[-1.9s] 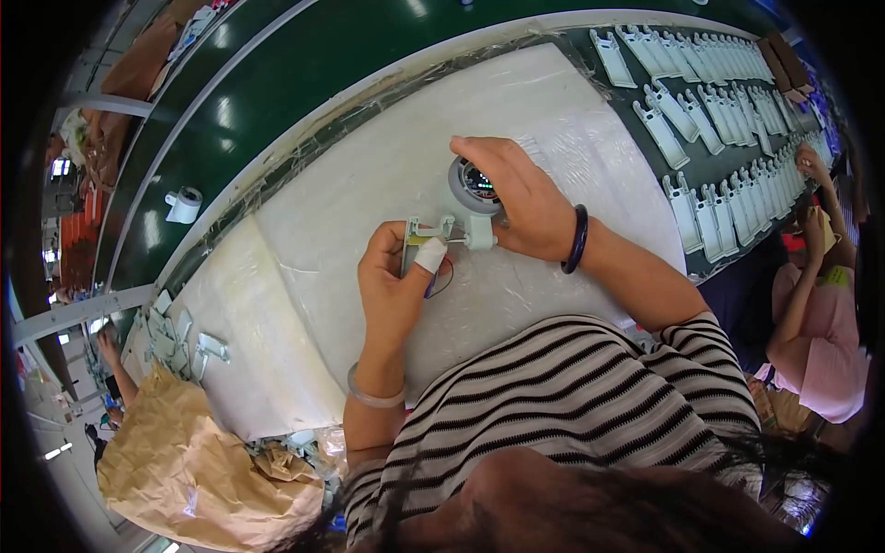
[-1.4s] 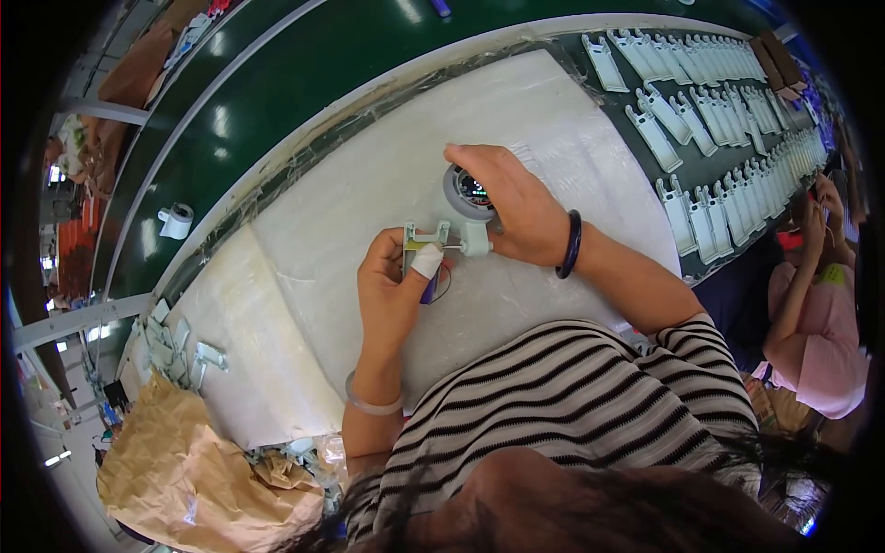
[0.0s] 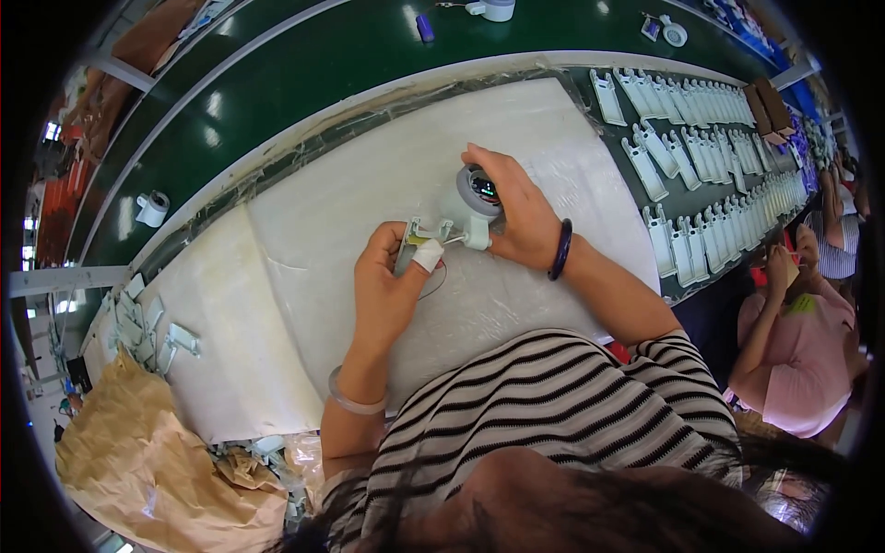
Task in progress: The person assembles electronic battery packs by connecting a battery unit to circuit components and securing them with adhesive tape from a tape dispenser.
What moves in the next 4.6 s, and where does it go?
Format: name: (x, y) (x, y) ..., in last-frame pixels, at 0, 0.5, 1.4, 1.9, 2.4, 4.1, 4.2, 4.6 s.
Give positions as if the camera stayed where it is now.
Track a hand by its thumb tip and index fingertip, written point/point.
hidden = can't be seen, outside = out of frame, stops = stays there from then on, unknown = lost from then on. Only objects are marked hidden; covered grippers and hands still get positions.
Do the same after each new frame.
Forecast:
round mini fan head with display: (481, 191) (489, 192) (490, 188) (491, 186) (492, 187) (218, 140) stops
mint handle shell with battery fitted: (419, 245) (417, 253) (415, 254) (416, 255) (416, 256) (182, 172) stops
round mini fan head with grille and display: (498, 8) (498, 8) (498, 8) (498, 8) (498, 8) (498, 8) (498, 8) (391, 43)
purple battery with wires: (425, 28) (425, 28) (425, 28) (425, 28) (425, 28) hidden hidden (330, 57)

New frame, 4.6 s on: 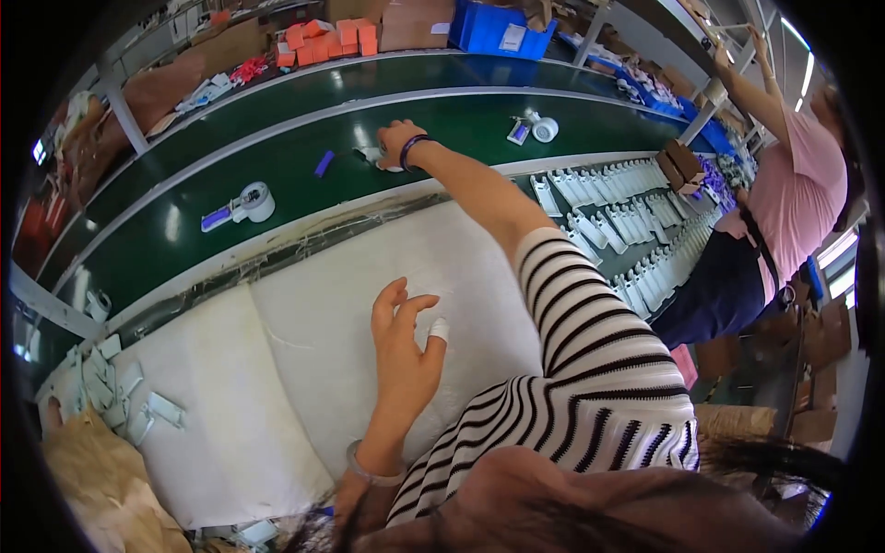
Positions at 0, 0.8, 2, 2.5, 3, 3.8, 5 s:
round mini fan head with grille and display: (394, 156) (428, 312) stops
purple battery with wires: (324, 163) (436, 233) stops
round mini fan head with display: (545, 130) (545, 130) (507, 168) hidden hidden hidden hidden
mint handle shell with battery fitted: (519, 131) (519, 131) (486, 156) (469, 342) (450, 333) (434, 328) (443, 332)
left hand: (437, 330)/(435, 302) (437, 338)/(435, 310) (404, 327)/(398, 297) (470, 354)/(435, 297) (458, 344)/(442, 327) (437, 327)/(439, 301) (454, 341)/(443, 307)
right hand: (382, 168)/(384, 143) (494, 168)/(485, 155) (497, 134)/(496, 130) (474, 295)/(474, 283) (485, 306)/(482, 291) (478, 323)/(466, 310) (476, 322)/(466, 311)

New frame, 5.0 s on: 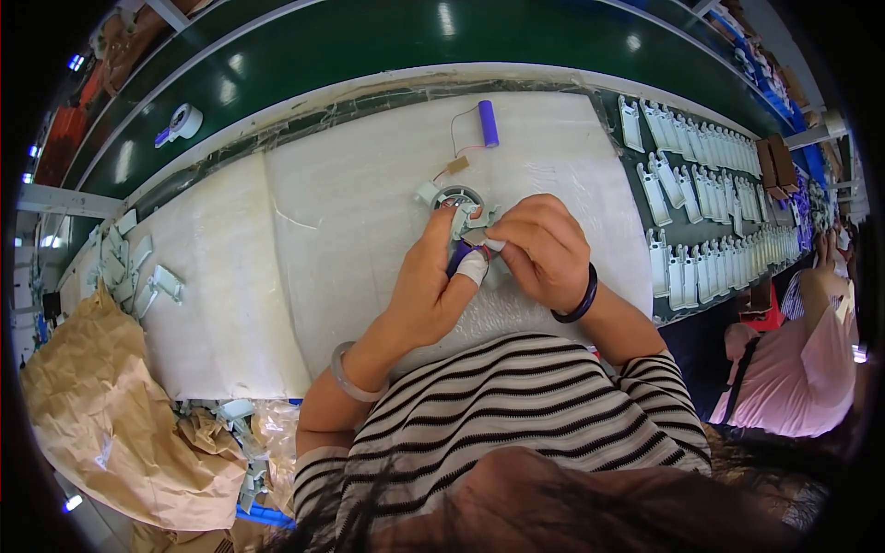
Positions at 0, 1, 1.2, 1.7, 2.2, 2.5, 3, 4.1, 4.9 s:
round mini fan head with display: hidden hidden hidden hidden hidden hidden hidden (513, 256) (535, 201)
mint handle shell with battery fitted: (465, 242) (471, 240) (471, 238) (473, 236) (474, 239) (474, 236) (469, 241) (457, 249) (429, 225)
left hand: (474, 258)/(472, 213) (482, 248)/(471, 218) (480, 249)/(469, 219) (485, 247)/(480, 225) (484, 250)/(481, 231) (484, 252)/(480, 229) (493, 260)/(485, 227) (476, 267)/(468, 235) (431, 214)/(423, 205)
right hand: (507, 241)/(496, 228) (502, 255)/(496, 239) (505, 249)/(492, 235) (501, 253)/(497, 242) (502, 253)/(497, 247) (502, 253)/(498, 243) (504, 252)/(504, 244) (504, 292)/(484, 195) (508, 228)/(523, 162)

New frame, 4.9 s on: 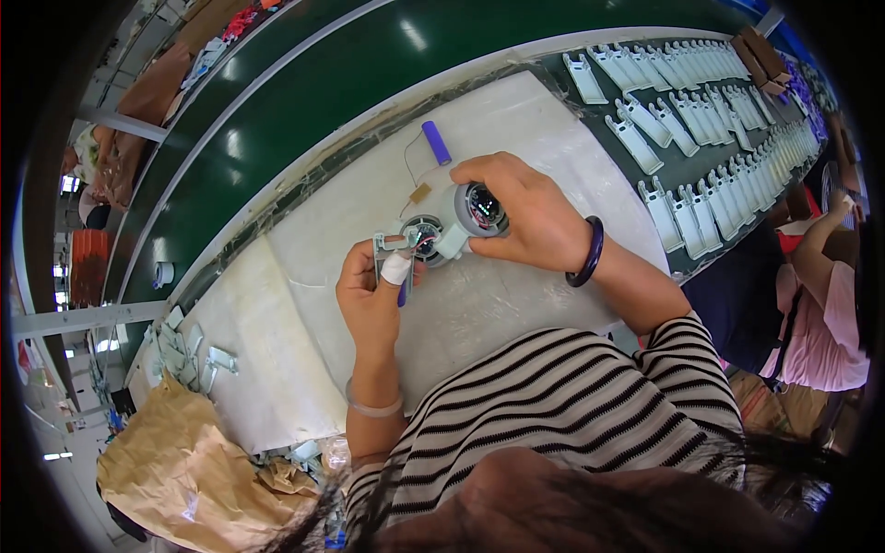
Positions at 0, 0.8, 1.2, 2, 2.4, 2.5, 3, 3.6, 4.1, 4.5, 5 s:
round mini fan head with grille and display: (425, 241) (425, 241) (425, 241) (425, 241) (425, 241) (425, 241) (425, 241) (425, 241) (490, 283) (488, 296) (488, 296)
purple battery with wires: (436, 142) (436, 142) (436, 142) (436, 142) (436, 142) (436, 142) (436, 142) (436, 142) (431, 185) (433, 194) (433, 194)
round mini fan head with display: (480, 209) (484, 207) (484, 206) (481, 209) (461, 212) (453, 217) (326, 117) (321, 79) stops
mint handle shell with battery fitted: (393, 264) (397, 260) (397, 258) (394, 262) (379, 260) (372, 269) (316, 124) (356, 55) stops
left hand: (400, 250)/(396, 242) (404, 254)/(397, 244) (403, 252)/(395, 240) (403, 254)/(395, 242) (405, 248)/(398, 235) (403, 244)/(396, 229) (367, 233)/(365, 209) (428, 251)/(424, 224) (455, 259)/(460, 235) (435, 240)/(440, 231) (463, 229)/(459, 229)
right hand: (478, 238)/(460, 175) (477, 237)/(460, 176) (478, 235)/(461, 176) (476, 236)/(461, 177) (479, 230)/(463, 171) (476, 228)/(461, 169) (385, 87)/(396, 57) (448, 160)/(459, 136) (465, 193)/(462, 170) (493, 196)/(473, 189) (489, 226)/(463, 218)

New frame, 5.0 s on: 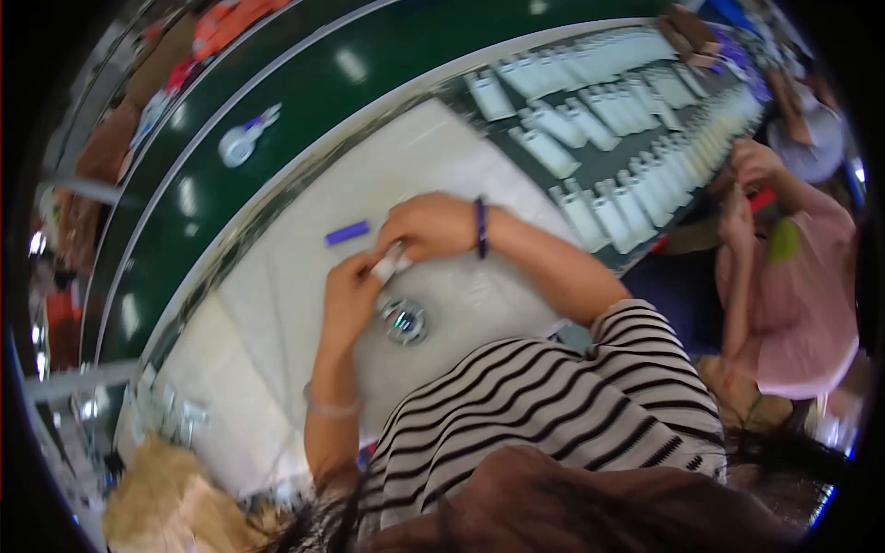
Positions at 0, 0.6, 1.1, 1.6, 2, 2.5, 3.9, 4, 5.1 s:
left hand: (386, 265)/(384, 264) (376, 281)/(374, 286) (377, 282)/(373, 284) (378, 282)/(373, 284) (379, 281)/(375, 284) (377, 285)/(372, 287) (398, 287)/(395, 288) (397, 285)/(394, 286) (395, 286)/(395, 280)
right hand: (409, 257)/(383, 254) (392, 282)/(388, 274) (393, 281)/(394, 276) (395, 282)/(389, 277) (395, 282)/(392, 276) (394, 285)/(392, 279) (417, 272)/(402, 269) stops

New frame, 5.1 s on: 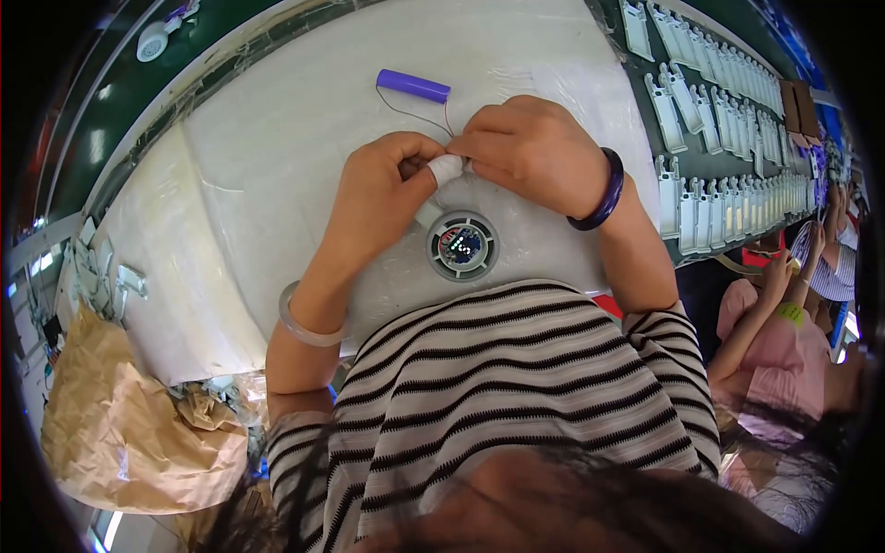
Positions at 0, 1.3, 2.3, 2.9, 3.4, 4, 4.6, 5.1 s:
round mini fan head with grille and display: (462, 245) (462, 245) (462, 245) (555, 255) (566, 234) (550, 221) stops
purple battery with wires: (413, 86) (423, 97) (466, 130) (515, 146) (514, 142) (454, 129) (434, 141) (432, 146)
mint plastic handle shell: (668, 198) (602, 120) (490, 82) (467, 169) (445, 141) (417, 109) (427, 151) (427, 156)
left hand: (441, 167)/(442, 159) (387, 123)/(405, 75) (451, 152)/(458, 106) (485, 208)/(492, 158) (477, 184)/(463, 80) (460, 161)/(433, 89) (418, 189)/(399, 73) (414, 179)/(400, 76)
right hand: (481, 161)/(470, 151) (641, 115)/(639, 64) (498, 124)/(475, 98) (528, 129)/(517, 124) (518, 111)/(505, 97) (471, 107)/(459, 88) (424, 104)/(428, 102) (423, 109)/(429, 105)

